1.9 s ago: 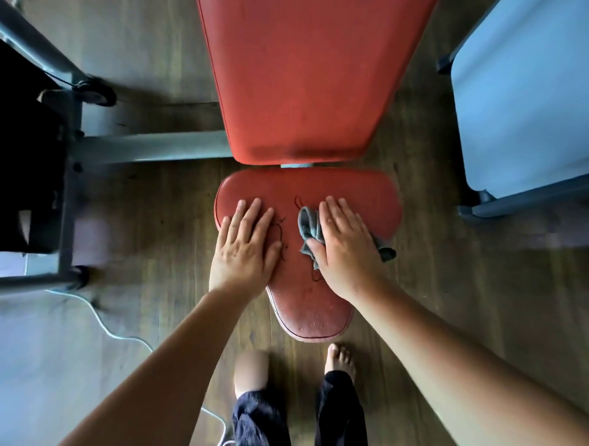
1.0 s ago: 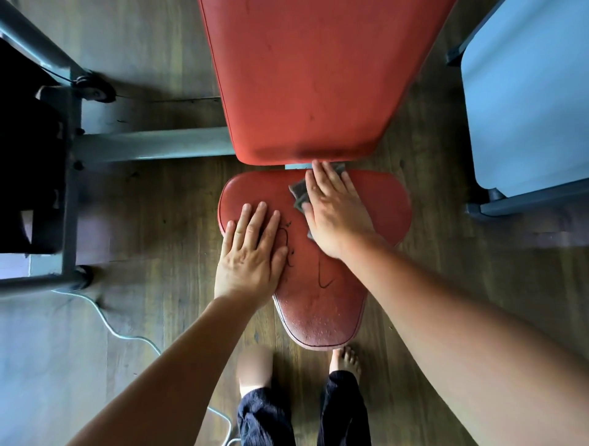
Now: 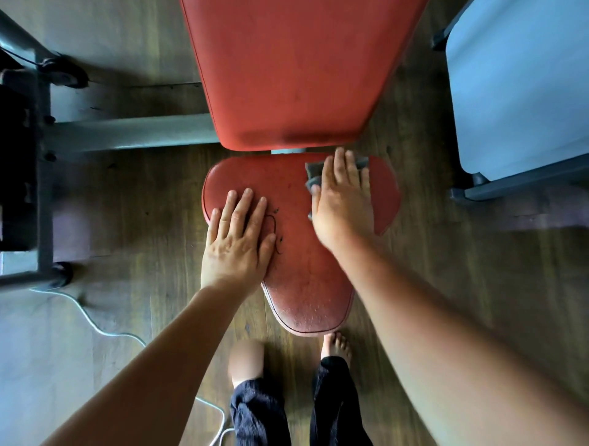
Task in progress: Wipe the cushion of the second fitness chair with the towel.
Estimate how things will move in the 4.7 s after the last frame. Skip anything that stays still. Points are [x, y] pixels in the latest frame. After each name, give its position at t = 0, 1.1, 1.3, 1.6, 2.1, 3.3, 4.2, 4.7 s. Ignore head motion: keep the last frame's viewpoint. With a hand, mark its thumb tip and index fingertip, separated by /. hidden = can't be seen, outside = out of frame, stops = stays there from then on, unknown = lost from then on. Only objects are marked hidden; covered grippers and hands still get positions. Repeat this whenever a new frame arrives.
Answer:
gray towel: [335, 180] [342, 225] [346, 180] [315, 263] [293, 258] [245, 171] [223, 170] [229, 199]
left hand: [266, 234]/[255, 199] [267, 233]/[256, 198] [267, 233]/[255, 199] [267, 233]/[255, 199] [246, 245]/[229, 210] [231, 242]/[203, 207] [231, 244]/[196, 208] [231, 247]/[194, 211]
right hand: [313, 202]/[329, 176] [329, 229]/[338, 203] [330, 191]/[344, 163] [304, 265]/[303, 236] [279, 273]/[279, 241] [231, 186]/[232, 157] [214, 195]/[208, 169] [221, 223]/[210, 196]

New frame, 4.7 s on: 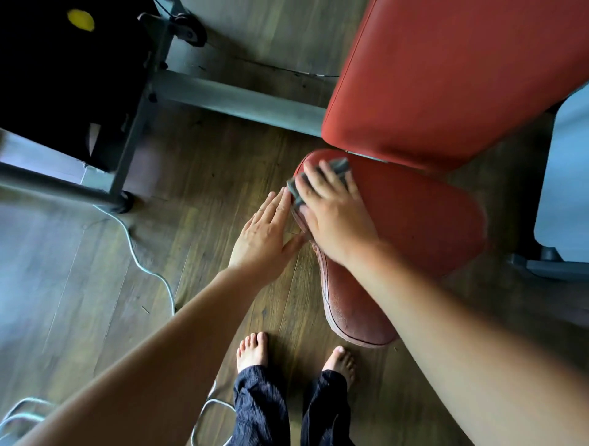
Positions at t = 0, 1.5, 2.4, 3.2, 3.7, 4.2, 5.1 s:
gray towel: [320, 186] [372, 234] [380, 296] [410, 238] [406, 244] [435, 265] [386, 307]
left hand: [307, 231]/[284, 186] [320, 224]/[307, 183] [351, 248]/[351, 214] [385, 253]/[390, 216] [395, 253]/[403, 216] [405, 271]/[405, 227] [405, 273]/[406, 223]
right hand: [305, 206]/[303, 177] [364, 232]/[369, 208] [357, 314]/[364, 280] [398, 231]/[403, 204] [400, 239]/[395, 221] [447, 264]/[460, 238] [423, 304]/[431, 281]

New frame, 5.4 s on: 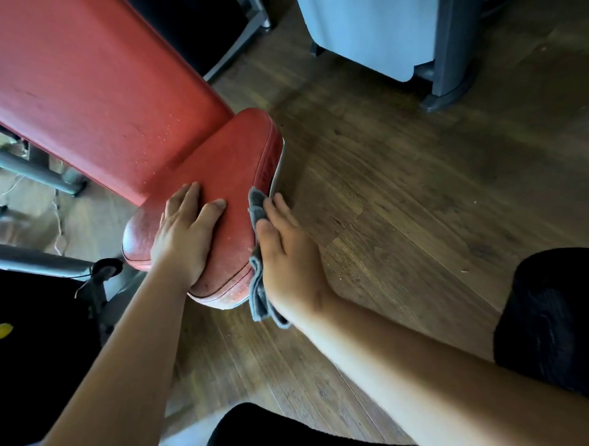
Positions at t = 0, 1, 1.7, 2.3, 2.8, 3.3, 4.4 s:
gray towel: [262, 257] [267, 230] [258, 277] [264, 256] [266, 256] [264, 251] [261, 286]
right hand: [265, 213]/[266, 190] [264, 197]/[264, 174] [261, 231]/[263, 203] [263, 201]/[264, 183] [261, 213]/[261, 189] [268, 228]/[268, 200] [269, 237]/[264, 210]

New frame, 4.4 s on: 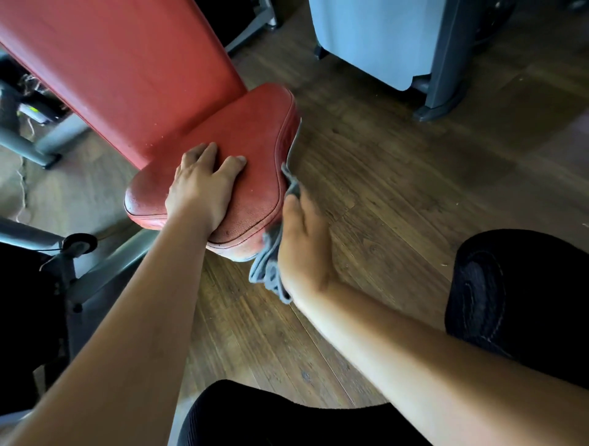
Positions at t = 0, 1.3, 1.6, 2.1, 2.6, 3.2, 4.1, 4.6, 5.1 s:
gray towel: [274, 244] [196, 186] [143, 267] [194, 256] [186, 253] [184, 239] [138, 234] [167, 234] [168, 232]
left hand: [238, 151]/[215, 140] [150, 159]/[157, 145] [104, 255]/[115, 240] [169, 252]/[180, 229] [195, 248]/[172, 233] [180, 240]/[165, 227] [149, 224]/[126, 226] [176, 227]/[143, 223] [162, 227]/[140, 221]
right hand: [289, 194]/[282, 173] [160, 116]/[138, 125] [174, 200]/[164, 192] [211, 206]/[193, 204] [211, 201]/[194, 201] [217, 198]/[195, 200] [222, 200]/[194, 201] [211, 212]/[189, 209] [210, 214]/[188, 215]

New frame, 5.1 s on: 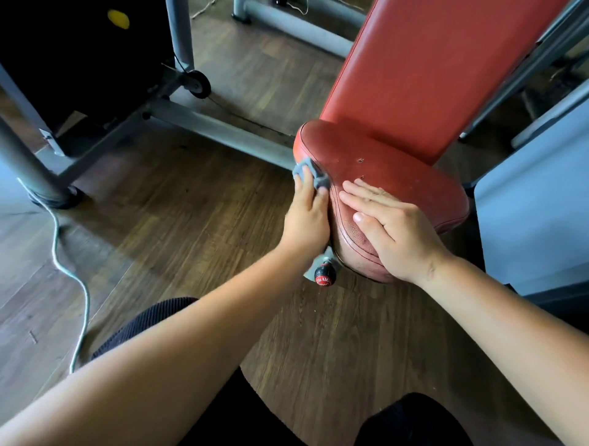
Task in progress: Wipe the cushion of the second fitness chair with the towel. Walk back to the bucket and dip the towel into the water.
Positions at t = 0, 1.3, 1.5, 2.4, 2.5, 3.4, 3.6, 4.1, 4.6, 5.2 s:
gray towel: [311, 180] [319, 225] [314, 189] hidden hidden hidden hidden hidden hidden hidden
left hand: [319, 176]/[304, 152] [317, 205]/[331, 198] [312, 163]/[327, 159] unknown
right hand: [362, 213]/[345, 193] [365, 209]/[351, 195] [370, 202]/[362, 183] unknown

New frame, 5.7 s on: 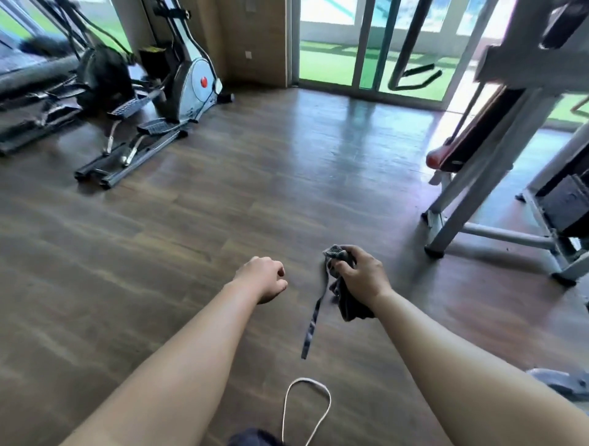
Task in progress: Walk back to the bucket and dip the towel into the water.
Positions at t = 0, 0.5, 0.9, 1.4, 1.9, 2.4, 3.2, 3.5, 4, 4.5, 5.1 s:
gray towel: [345, 283] [303, 166] [311, 120] [320, 85] [337, 66] [371, 51] [437, 48] [464, 49] [503, 53] [535, 64] [554, 89]
left hand: [285, 283]/[281, 275] [266, 167]/[265, 168] [282, 123]/[282, 125] [297, 90]/[297, 92] [318, 67]/[318, 70] [351, 53]/[351, 56] [427, 46]/[429, 48] [459, 48]/[462, 51] [506, 54]/[510, 57] [539, 64]/[540, 69] [554, 90]/[554, 93]
right hand: [335, 264]/[335, 251] [300, 151]/[299, 145] [308, 108]/[307, 105] [317, 77]/[318, 75] [336, 58]/[338, 58] [371, 44]/[372, 44] [441, 40]/[445, 43] [472, 41]/[476, 44] [513, 46]/[518, 50] [548, 58]/[550, 62] [556, 83]/[556, 92]

